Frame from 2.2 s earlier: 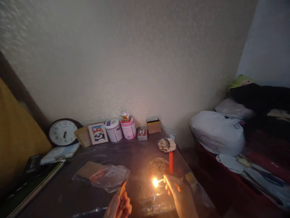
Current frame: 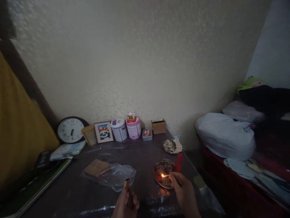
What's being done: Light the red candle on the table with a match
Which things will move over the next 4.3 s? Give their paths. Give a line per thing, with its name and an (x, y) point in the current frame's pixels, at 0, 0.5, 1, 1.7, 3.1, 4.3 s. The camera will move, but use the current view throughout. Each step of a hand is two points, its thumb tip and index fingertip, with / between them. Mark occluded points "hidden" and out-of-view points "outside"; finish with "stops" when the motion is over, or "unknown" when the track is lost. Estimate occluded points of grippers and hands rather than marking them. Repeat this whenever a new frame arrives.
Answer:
left hand: (126, 185)/(128, 182) (126, 184)/(128, 184) (123, 184)/(127, 186) (120, 184)/(126, 188) stops

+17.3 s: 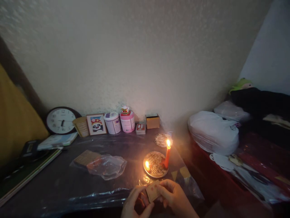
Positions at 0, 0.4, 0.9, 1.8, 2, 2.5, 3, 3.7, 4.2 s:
small brown matchbox: (153, 192) (153, 191) (156, 188) (150, 193) (153, 194) (154, 194) (154, 195) (149, 202) (148, 203)
left hand: (150, 202)/(148, 189) (150, 201)/(148, 188) (148, 200)/(147, 186) (147, 193)/(145, 182) (150, 197)/(148, 184) (152, 200)/(148, 187) (153, 201)/(152, 188) (156, 210)/(155, 203) (157, 215)/(157, 204)
right hand: (156, 185)/(158, 192) (157, 184)/(158, 190) (160, 180)/(162, 186) (155, 193)/(155, 193) (157, 190)/(156, 190) (157, 188)/(155, 190) (157, 190)/(153, 189) (156, 205)/(150, 210) (156, 208)/(151, 209)

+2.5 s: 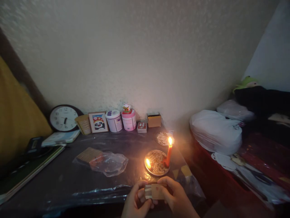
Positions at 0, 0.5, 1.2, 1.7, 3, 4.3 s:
small brown matchbox: (155, 192) (155, 192) (150, 199) (149, 201) (153, 188) (141, 190)
wooden matchstick: hidden hidden hidden (151, 204) (164, 185) (159, 189)
left hand: (153, 198)/(149, 185) (154, 199)/(153, 185) (157, 207)/(156, 200) (158, 212)/(158, 202) (146, 192)/(144, 177) (139, 184)/(141, 182)
right hand: (158, 186)/(157, 188) (158, 188)/(154, 187) (157, 202)/(151, 207) (157, 205)/(153, 206) (164, 178)/(166, 184) (161, 181)/(161, 189)

